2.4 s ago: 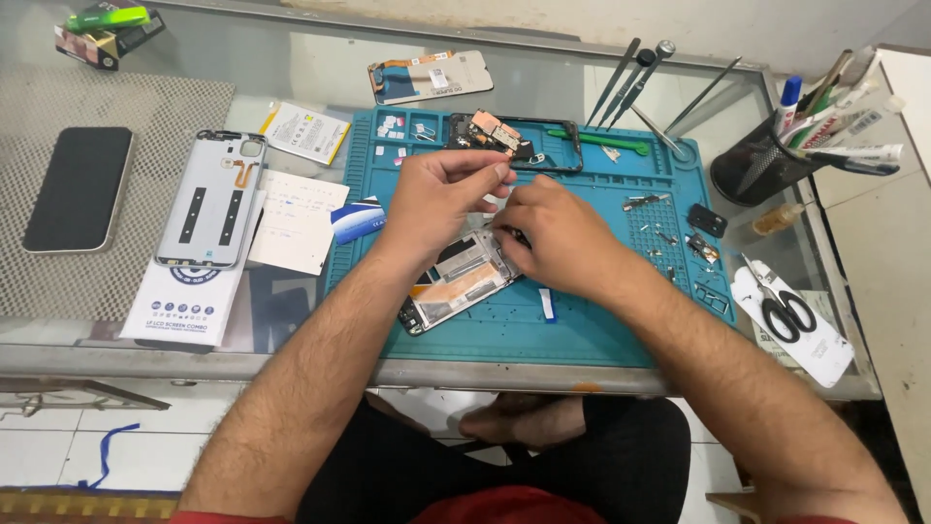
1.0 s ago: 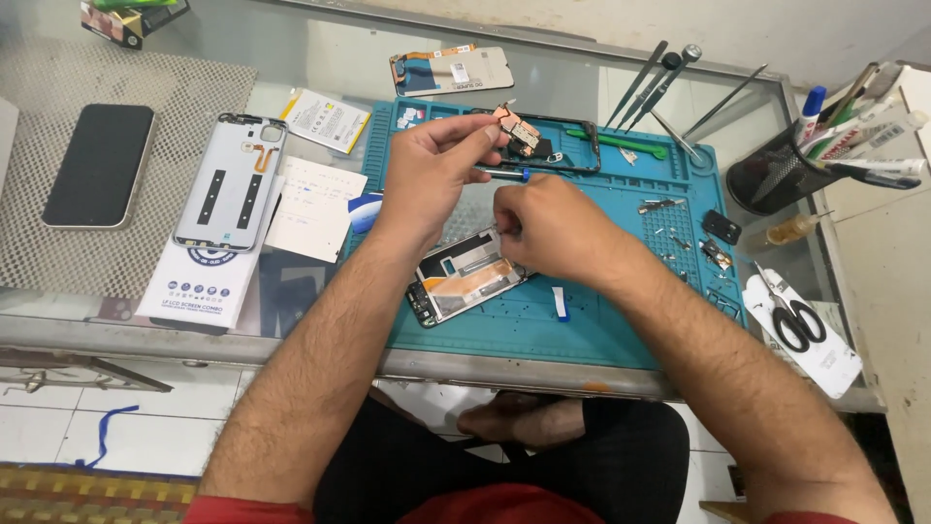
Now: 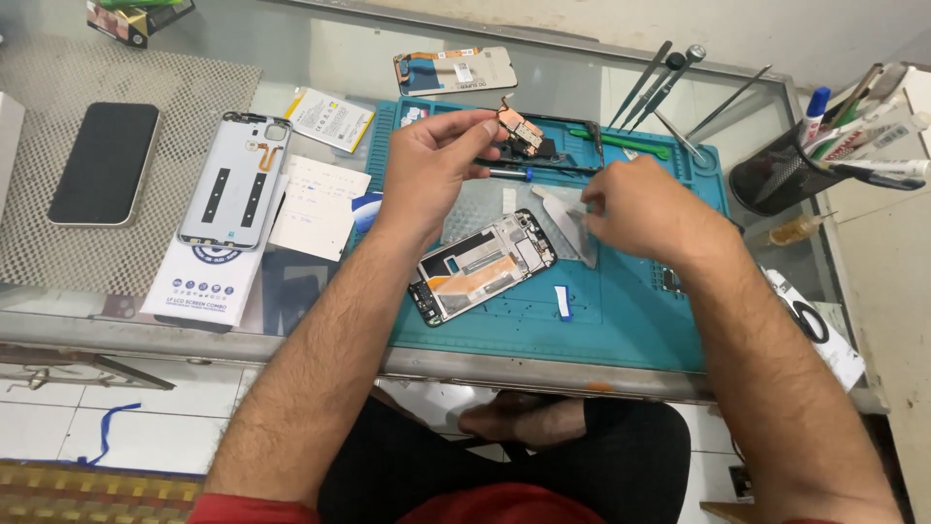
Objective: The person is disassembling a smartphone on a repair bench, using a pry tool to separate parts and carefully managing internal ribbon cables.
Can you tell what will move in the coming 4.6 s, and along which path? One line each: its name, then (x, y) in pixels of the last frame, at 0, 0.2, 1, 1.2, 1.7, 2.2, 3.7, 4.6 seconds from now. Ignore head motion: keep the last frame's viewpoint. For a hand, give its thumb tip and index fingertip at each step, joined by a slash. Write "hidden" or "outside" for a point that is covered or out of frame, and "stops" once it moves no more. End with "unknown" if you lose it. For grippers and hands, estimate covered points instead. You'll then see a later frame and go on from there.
silver tweezers: (678, 137) (678, 137) (678, 137) (678, 137) (678, 137) (681, 135) (593, 208) (563, 240)
tiny flex cable piece: (499, 122) (501, 124) (547, 171) (552, 176) (553, 188) (532, 150) (504, 131) (506, 134)
left hand: (493, 126)/(492, 111) (496, 128)/(495, 113) (538, 181)/(538, 164) (544, 193)/(546, 171) (551, 190)/(551, 174) (532, 155)/(533, 154) (500, 135)/(499, 128) (501, 135)/(502, 129)
right hand: (593, 216)/(591, 208) (595, 226)/(589, 217) (557, 175)/(557, 161) (561, 171)/(561, 162) (556, 198)/(554, 184) (706, 146)/(711, 152) (550, 179)/(532, 173) (530, 243)/(524, 229)

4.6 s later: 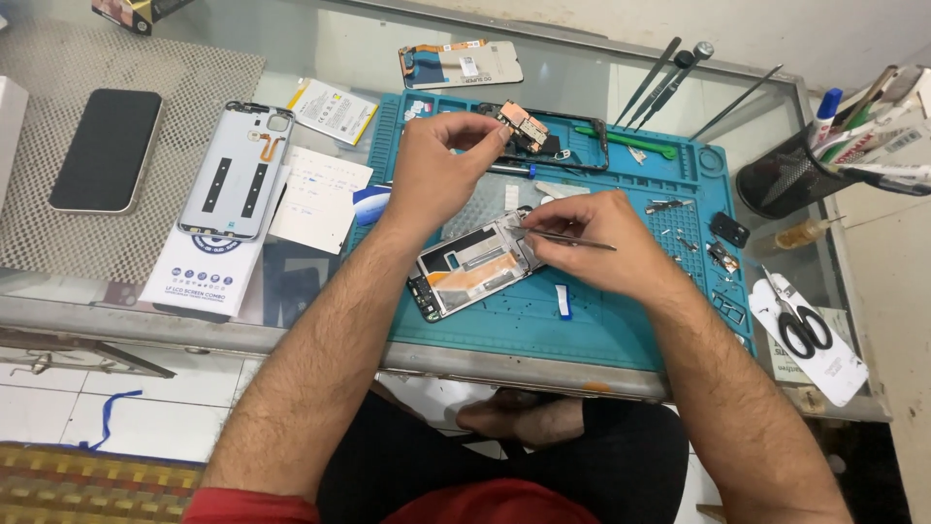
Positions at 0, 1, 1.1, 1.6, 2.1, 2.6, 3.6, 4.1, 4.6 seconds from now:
silver tweezers: (564, 239) (580, 226) (588, 216) (594, 207) (660, 130) (663, 135) (667, 145) stops
tiny flex cable piece: (509, 130) (507, 128) (508, 129) (510, 130) (517, 139) (539, 155) (555, 175) (554, 182) (574, 177)
left hand: (504, 131)/(505, 125) (506, 131)/(504, 125) (506, 131)/(504, 126) (503, 133)/(505, 127) (516, 142)/(520, 142) (537, 166)/(540, 152) (552, 175)/(554, 163) (555, 188)/(556, 173) (514, 290)/(488, 213)
right hand: (531, 241)/(525, 227) (540, 222)/(533, 207) (545, 205)/(540, 191) (565, 202)/(559, 186) (703, 148)/(684, 152) (609, 155)/(602, 139) (559, 186)/(550, 175) (555, 191)/(559, 171) (573, 182)/(577, 164)

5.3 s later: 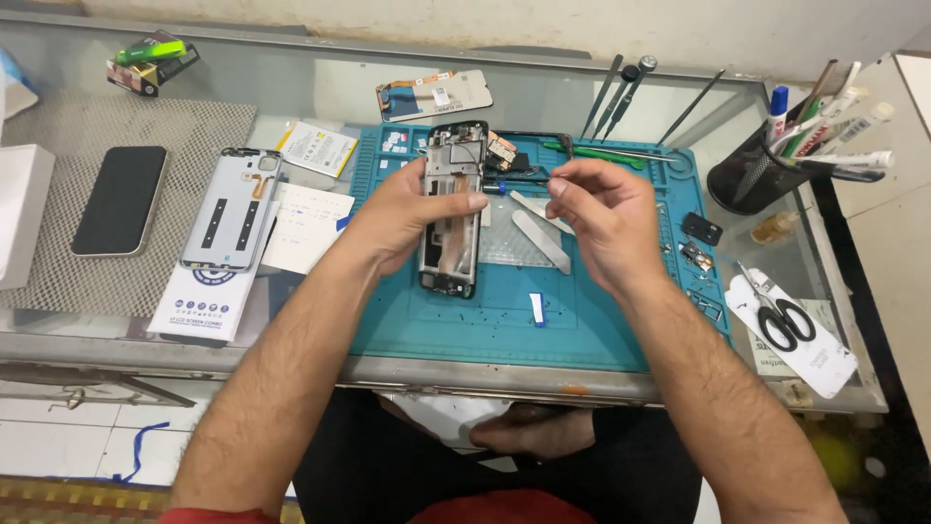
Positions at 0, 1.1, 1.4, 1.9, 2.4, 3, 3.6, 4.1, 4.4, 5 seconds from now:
phone midframe with orange ribbon cable: (452, 210) (509, 216) (507, 212) (512, 211) (511, 208) (511, 210) (479, 227) (459, 253) (459, 264) (455, 264)
tiny flex cable piece: (550, 179) (487, 213) (488, 208) (488, 209) (488, 211) (488, 211) (536, 179) (514, 197) (506, 201) (500, 220)
left hand: (487, 198)/(468, 169) (484, 219)/(486, 157) (485, 221)/(477, 134) (490, 224)/(482, 142) (491, 224)/(478, 141) (490, 225)/(478, 144) (440, 207)/(444, 148) (454, 208)/(435, 181) (454, 216)/(426, 201) (492, 231)/(497, 215)
right hand: (551, 182)/(555, 168) (492, 215)/(484, 219) (492, 212)/(489, 215) (489, 213)/(487, 214) (488, 214)/(488, 214) (489, 217)/(487, 215) (541, 186)/(547, 178) (517, 202)/(522, 187) (513, 206)/(514, 187) (501, 232)/(522, 205)

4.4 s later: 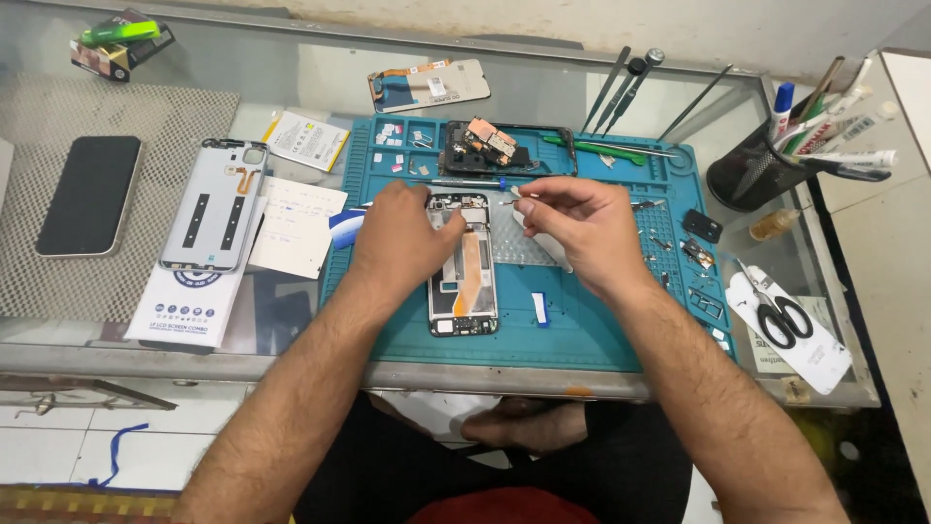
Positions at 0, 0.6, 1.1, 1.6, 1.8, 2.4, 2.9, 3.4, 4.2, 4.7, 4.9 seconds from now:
flat metal pry tool: (543, 242) hidden hidden (541, 234) (546, 232) (539, 222) (544, 224) (563, 203) (571, 208) (582, 200) (571, 183)
tiny flex cable piece: (514, 199) (508, 221) (506, 229) (485, 205) (488, 207) (505, 215) (510, 217) (510, 211) (504, 220) stops
left hand: (456, 215)/(426, 198) (501, 232)/(505, 215) (501, 235)/(508, 225) (485, 211)/(484, 201) (492, 211)/(487, 201) (504, 220)/(502, 203) (508, 225)/(512, 203) (503, 213)/(509, 203) (502, 223)/(506, 222) stops
right hand: (521, 206)/(522, 185) (509, 232)/(531, 204) (507, 248)/(526, 217) (542, 245)/(544, 235) (545, 247)/(540, 230) (515, 227)/(510, 211) (520, 230)/(512, 218) (534, 202)/(527, 191) (559, 184)/(537, 184) (552, 206)/(563, 188) (549, 194)/(538, 185)

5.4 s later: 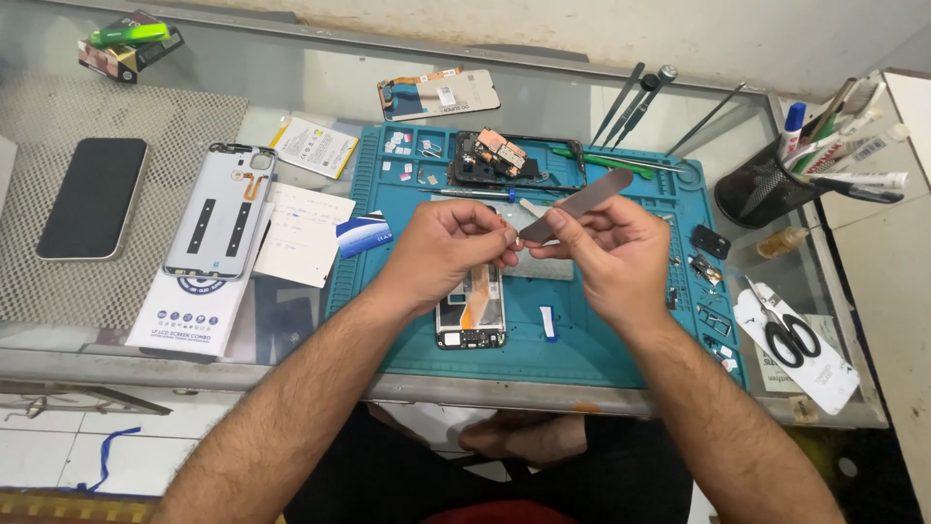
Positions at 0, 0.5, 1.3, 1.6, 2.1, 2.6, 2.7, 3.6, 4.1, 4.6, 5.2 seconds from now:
left hand: (515, 236)/(514, 235) (516, 238)/(515, 235) (515, 233)/(520, 229) (515, 236)/(520, 223) (520, 244)/(522, 215) (519, 246)/(524, 213) (519, 247)/(524, 213) (519, 247)/(526, 214) (518, 245)/(525, 213) (518, 246)/(524, 214) (509, 227)/(515, 211)

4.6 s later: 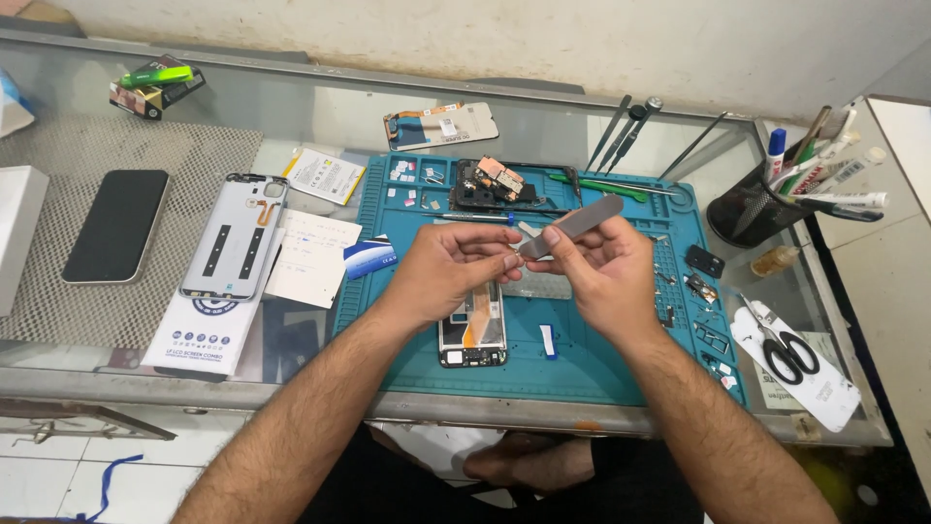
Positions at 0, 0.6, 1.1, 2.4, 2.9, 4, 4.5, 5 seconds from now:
flat metal pry tool: (570, 227) (574, 228) (588, 220) (576, 236) (582, 217) (583, 239) stops
left hand: (515, 266)/(521, 236) (506, 248)/(512, 233) (506, 247)/(516, 232) (520, 255)/(525, 239) stops
right hand: (546, 233)/(549, 225) (549, 235)/(548, 225) (564, 225)/(545, 222) (538, 237)/(533, 230) (552, 236)/(543, 219) (538, 250)/(546, 232) stops

